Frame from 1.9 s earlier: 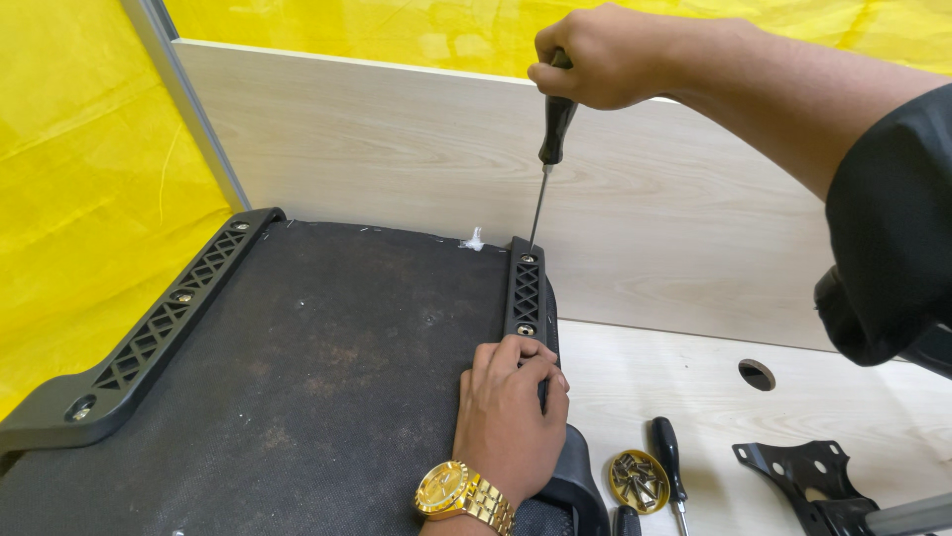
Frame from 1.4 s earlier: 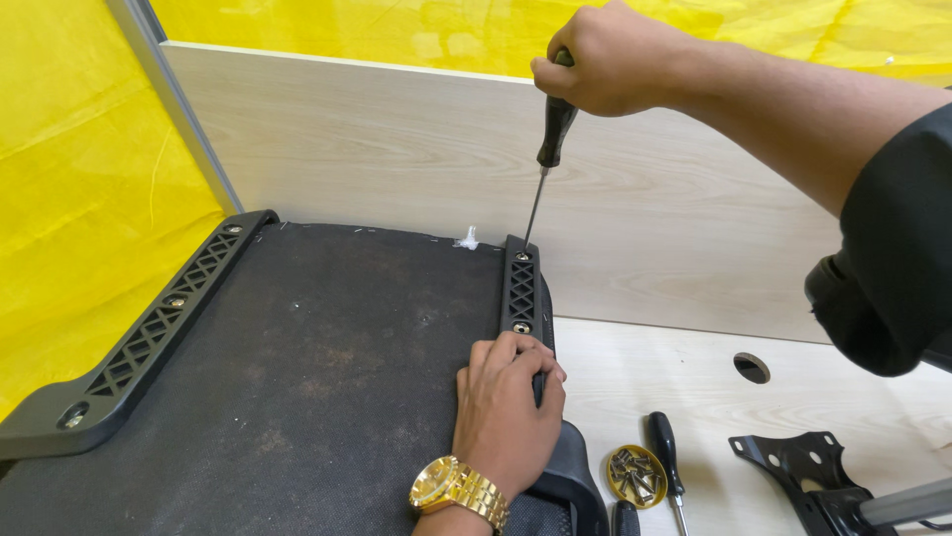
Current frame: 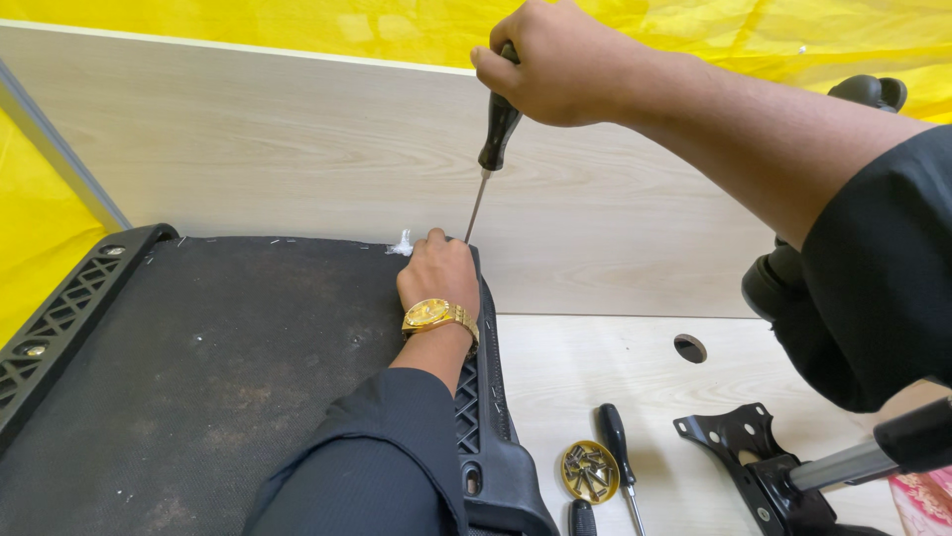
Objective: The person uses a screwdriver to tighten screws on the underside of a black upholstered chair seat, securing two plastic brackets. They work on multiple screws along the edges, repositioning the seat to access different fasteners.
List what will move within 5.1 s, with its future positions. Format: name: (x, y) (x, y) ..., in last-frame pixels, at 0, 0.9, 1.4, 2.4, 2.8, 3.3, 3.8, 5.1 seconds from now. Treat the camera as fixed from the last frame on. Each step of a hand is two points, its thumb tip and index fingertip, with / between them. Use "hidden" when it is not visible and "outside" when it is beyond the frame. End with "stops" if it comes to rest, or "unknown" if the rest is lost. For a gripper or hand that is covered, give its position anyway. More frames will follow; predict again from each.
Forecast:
right hand: (478, 59)/(508, 80) (457, 52)/(494, 79) (471, 65)/(506, 88) (478, 61)/(523, 76) (482, 78)/(521, 93) (461, 90)/(492, 95) (459, 89)/(499, 92) (474, 94)/(475, 66)

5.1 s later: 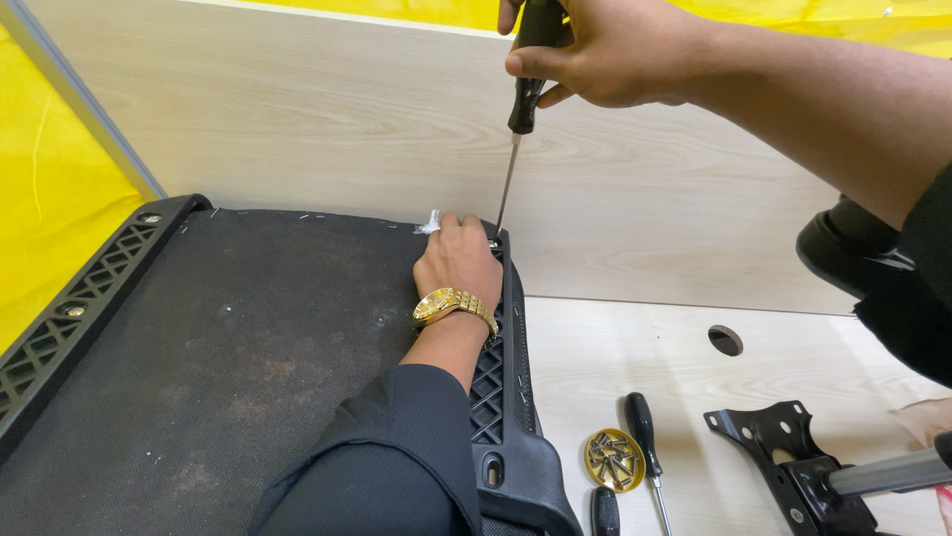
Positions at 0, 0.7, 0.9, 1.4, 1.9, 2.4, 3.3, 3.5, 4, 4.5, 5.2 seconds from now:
long black-handled screwdriver: (521, 125) (516, 126) (514, 129) (520, 129) (524, 127) (521, 130) (525, 122) (536, 132) (541, 141) (532, 133) (525, 124)
right hand: (511, 59)/(514, 29) (509, 59)/(518, 35) (504, 68)/(511, 40) (512, 70)/(521, 35) (514, 62)/(522, 30) (515, 66)/(519, 40) (521, 40)/(531, 24) (537, 11)/(558, 46) (539, 58)/(577, 63) (531, 48)/(554, 51) (522, 46)/(543, 42)

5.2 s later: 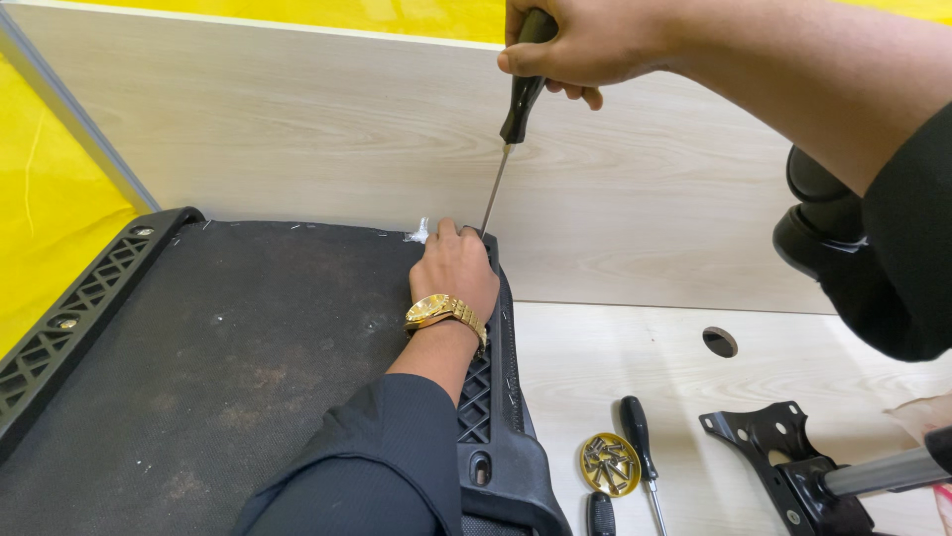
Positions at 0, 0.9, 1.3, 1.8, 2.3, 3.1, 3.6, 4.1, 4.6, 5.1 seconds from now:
long black-handled screwdriver: (512, 134) (530, 136) (616, 172) (622, 327) (583, 436) (528, 357) (529, 358) (521, 378) (528, 375) (532, 367)
black upholstered chair seat: (247, 395) (247, 395) (247, 395) (247, 395) (247, 395) (247, 395) (247, 395) (247, 395) (247, 395) (244, 450)
black plastic armrest bracket: (480, 347) (480, 347) (480, 347) (480, 347) (480, 347) (480, 347) (480, 347) (480, 347) (480, 347) (497, 362)
left hand: (475, 263)/(467, 254) (512, 323)/(458, 252) (519, 367)/(475, 273) (519, 373)/(479, 293) (545, 395)/(487, 309) (509, 362)/(470, 297) (523, 378)/(469, 296) (188, 331)/(130, 297) (122, 358)/(38, 384) (112, 347)/(38, 381)
right hand: (507, 58)/(528, 54) (536, 16)/(551, 54) (643, 17)/(649, 63) (539, 236)/(566, 261) (523, 320)/(528, 363) (488, 278)/(495, 299) (489, 286)/(494, 314) (484, 284)/(497, 315) (493, 284)/(501, 313) (495, 286)/(499, 312)

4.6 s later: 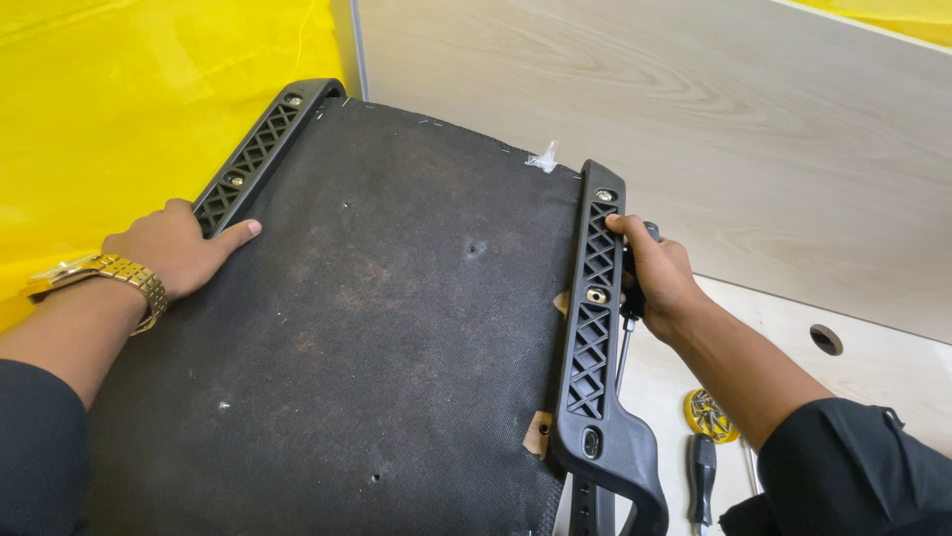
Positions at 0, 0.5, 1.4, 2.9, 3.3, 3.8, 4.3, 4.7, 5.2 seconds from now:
long black-handled screwdriver: (631, 316) (636, 309) (733, 354) (687, 370) (680, 397) (666, 378) (656, 386) (655, 433) (653, 464)
black upholstered chair seat: (364, 323) (369, 326) (358, 350) (351, 403) (380, 443) (374, 468) (382, 492) (369, 516) (358, 475)
black plastic armrest bracket: (597, 295) (604, 296) (659, 393) (650, 347) (658, 363) (639, 346) (625, 361) (606, 395) (597, 425)
left hand: (257, 228)/(184, 238) (252, 215)/(188, 234) (319, 199)/(263, 226) (729, 507)/outside (787, 470)/(723, 439) (679, 456)/(645, 427) (639, 482)/(589, 446) (576, 523)/(550, 488) (557, 522)/(509, 503)
right hand: (614, 220)/(613, 252) (617, 222)/(610, 250) (689, 313)/(671, 333) (679, 287)/(672, 311) (685, 288)/(690, 317) (669, 272)/(651, 306) (668, 293)/(650, 316) (678, 335)/(681, 351) (670, 363)/(672, 376)

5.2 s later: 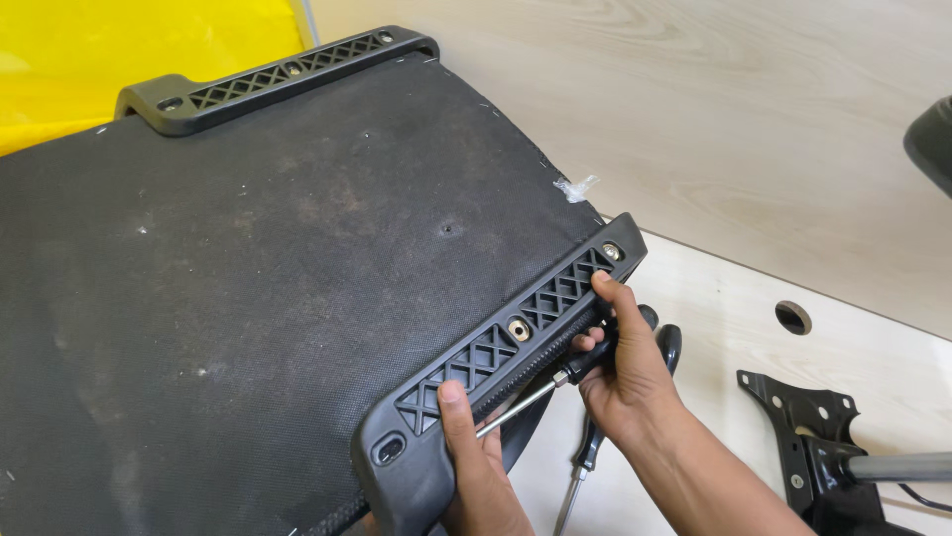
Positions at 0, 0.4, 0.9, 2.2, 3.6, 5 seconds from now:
long black-handled screwdriver: (567, 375) (529, 385) (618, 354) (689, 255) (742, 188) (598, 146)
black upholstered chair seat: (253, 275) (225, 262) (223, 258) (221, 270) (202, 278) (184, 300)
black plastic armrest bracket: (519, 329) (482, 331) (480, 333) (484, 314) (461, 308) (450, 324)
left hand: (446, 387)/(419, 384) (389, 370)/(362, 397) (393, 372)/(372, 388) (397, 357)/(373, 376) (378, 351)/(382, 353) (358, 370)/(357, 361)
right hand: (600, 277)/(604, 297) (579, 291)/(582, 316) (716, 292)/(699, 301) (806, 168)/(865, 85) (903, 35)/outside outside

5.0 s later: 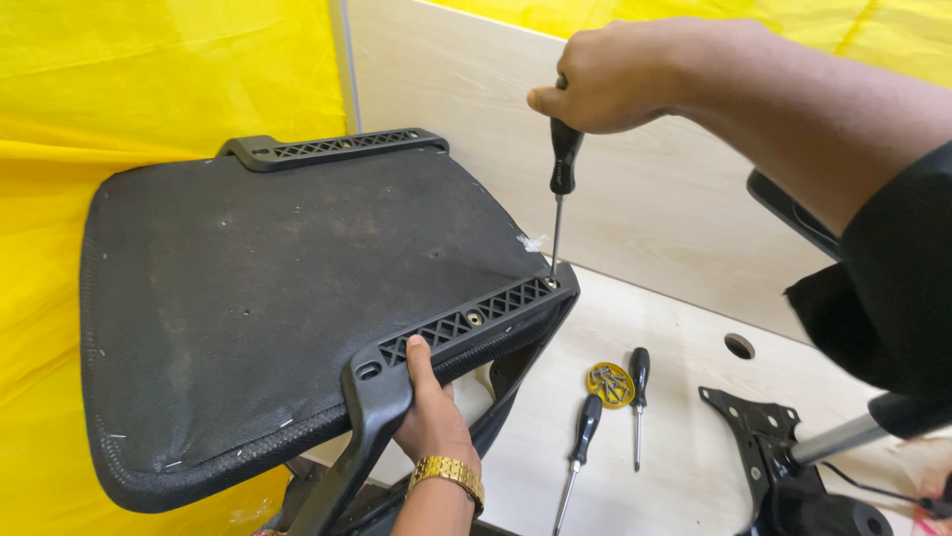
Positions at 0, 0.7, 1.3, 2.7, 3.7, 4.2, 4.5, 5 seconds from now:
long black-handled screwdriver: (561, 186) (600, 193) (596, 192) (607, 193) stops
left hand: (413, 341)/(402, 356) (399, 345)/(372, 371) (396, 339)/(383, 360) (395, 340)/(405, 348) (394, 341)/(411, 350) (396, 342)/(411, 352) stops
right hand: (539, 96)/(602, 110) (607, 99)/(642, 111) (607, 108)/(625, 106) (644, 101)/(660, 108) (640, 97)/(654, 110) stops

